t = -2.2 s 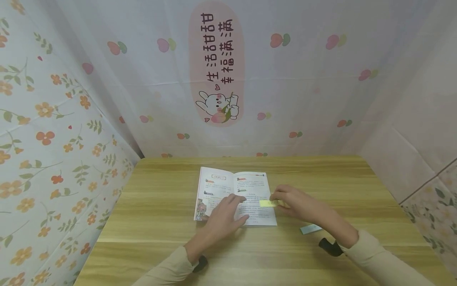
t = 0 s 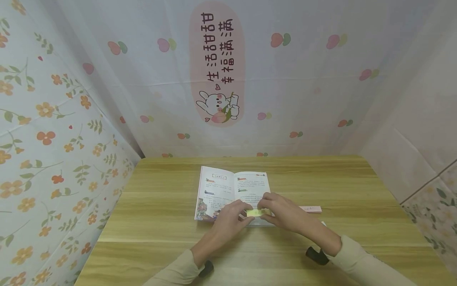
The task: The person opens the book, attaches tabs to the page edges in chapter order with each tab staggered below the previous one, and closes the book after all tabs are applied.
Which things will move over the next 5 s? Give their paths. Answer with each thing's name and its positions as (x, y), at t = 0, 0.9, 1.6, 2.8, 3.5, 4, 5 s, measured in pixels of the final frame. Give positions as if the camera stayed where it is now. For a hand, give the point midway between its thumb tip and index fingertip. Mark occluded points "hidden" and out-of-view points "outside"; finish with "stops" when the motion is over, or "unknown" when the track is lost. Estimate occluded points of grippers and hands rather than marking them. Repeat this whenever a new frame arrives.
yellow sticky note pad: (256, 213) (256, 214) (256, 215) (257, 231) (261, 243) stops
single yellow sticky tab: hidden hidden hidden (265, 206) (276, 207) (275, 209) (267, 215)
left hand: (256, 216) (256, 217) (255, 217) (256, 233) (257, 247) (258, 240) (260, 216)
right hand: (263, 216) (267, 217) (265, 216) (278, 208) (288, 209) (287, 211) (278, 217)

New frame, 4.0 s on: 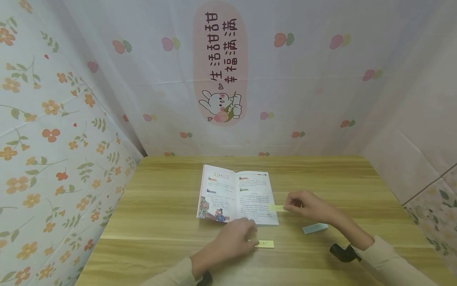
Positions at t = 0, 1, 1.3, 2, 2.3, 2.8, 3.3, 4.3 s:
single yellow sticky tab: (277, 208) (269, 215) (268, 216) (276, 202) (279, 192) (277, 182) stops
left hand: (259, 240) (262, 216) (262, 217) (270, 203) (272, 193) (271, 184) stops
right hand: (289, 210) (280, 216) (279, 217) (286, 203) (289, 194) (287, 183) stops

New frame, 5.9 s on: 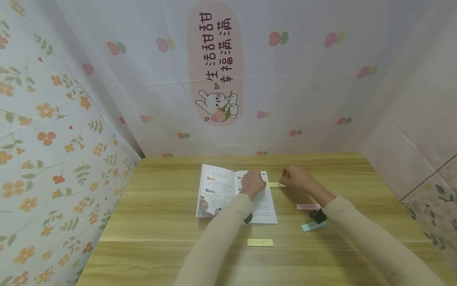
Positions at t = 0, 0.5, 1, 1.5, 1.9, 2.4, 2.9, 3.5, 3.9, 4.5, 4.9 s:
left hand: (263, 185) (258, 189) (252, 201) (246, 207) (247, 208) (241, 211) (230, 215) (229, 216) (229, 216) (234, 213) (239, 215)
right hand: (285, 181) (282, 191) (276, 205) (270, 213) (269, 220) (269, 220) (270, 219) (271, 213) (271, 209) (264, 206) (261, 206)

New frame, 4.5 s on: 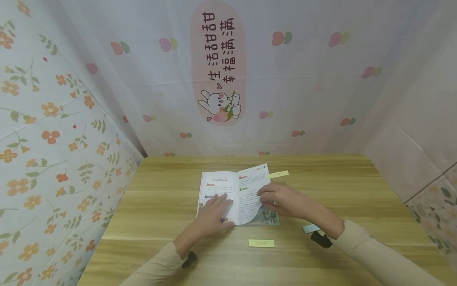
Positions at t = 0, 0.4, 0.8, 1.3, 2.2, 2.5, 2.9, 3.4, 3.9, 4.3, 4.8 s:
left hand: (235, 214) (241, 215) (240, 216) (240, 216) (246, 206) (243, 204) (233, 194) (222, 189) (225, 199) (235, 208) (236, 209)
right hand: (266, 207) (263, 206) (261, 206) (260, 205) (255, 201) (260, 192) (277, 192) (283, 198) (278, 213) (271, 218) (269, 219)

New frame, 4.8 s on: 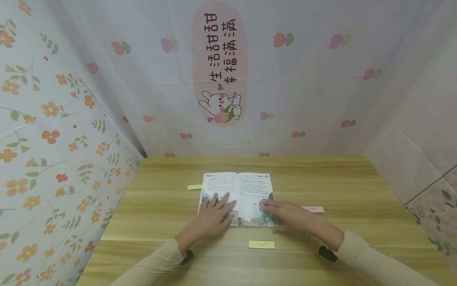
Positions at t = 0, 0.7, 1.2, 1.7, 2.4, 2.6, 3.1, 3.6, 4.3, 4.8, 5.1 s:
right hand: (269, 221) (272, 218) (273, 212) (271, 205) (267, 200) (267, 198) (277, 196) (280, 208) (270, 223) stops

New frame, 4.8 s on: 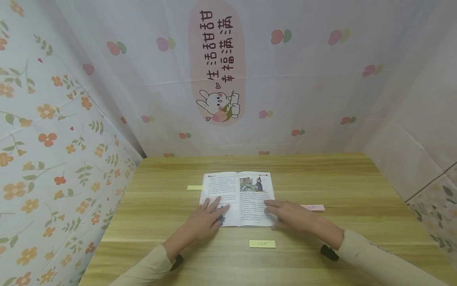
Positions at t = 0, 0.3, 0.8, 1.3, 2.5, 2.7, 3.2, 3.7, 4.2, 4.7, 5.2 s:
left hand: (227, 215) (225, 215) (224, 215) (223, 214) (245, 205) (248, 203) (239, 196) (224, 191) (231, 207) (224, 213) (228, 215)
right hand: (271, 222) (272, 221) (276, 217) (275, 206) (263, 197) (261, 197) (264, 193) (272, 214) (269, 222) (271, 221) (275, 219)

